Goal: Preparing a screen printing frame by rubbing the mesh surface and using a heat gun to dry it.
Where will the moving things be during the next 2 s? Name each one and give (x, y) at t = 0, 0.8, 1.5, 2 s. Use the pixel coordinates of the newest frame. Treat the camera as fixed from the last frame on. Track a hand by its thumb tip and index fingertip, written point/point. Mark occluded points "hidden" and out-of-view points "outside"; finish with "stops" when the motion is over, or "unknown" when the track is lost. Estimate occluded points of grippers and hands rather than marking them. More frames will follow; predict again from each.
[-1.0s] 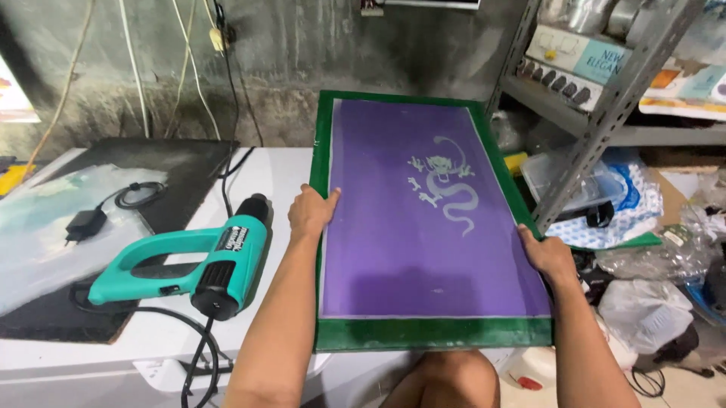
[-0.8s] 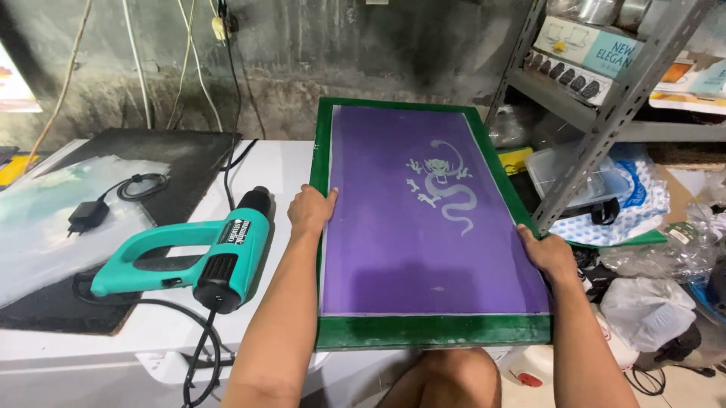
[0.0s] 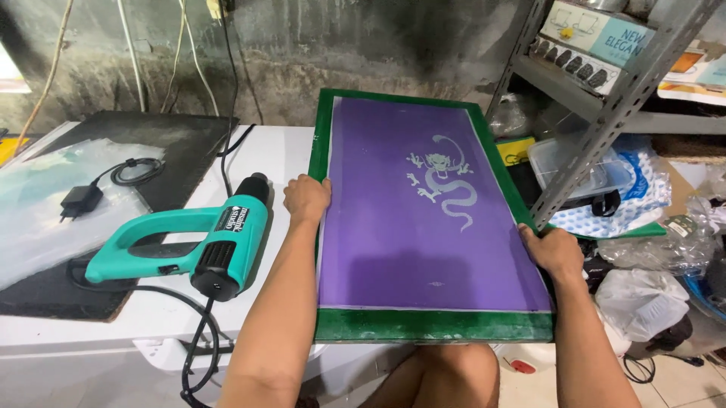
left hand: (324, 180)/(307, 188) (326, 187)/(304, 189) (420, 227)/(411, 206) (445, 242)/(436, 217)
right hand: (522, 229)/(540, 246) (515, 232)/(539, 249) (520, 230)/(538, 236) (513, 231)/(532, 224)

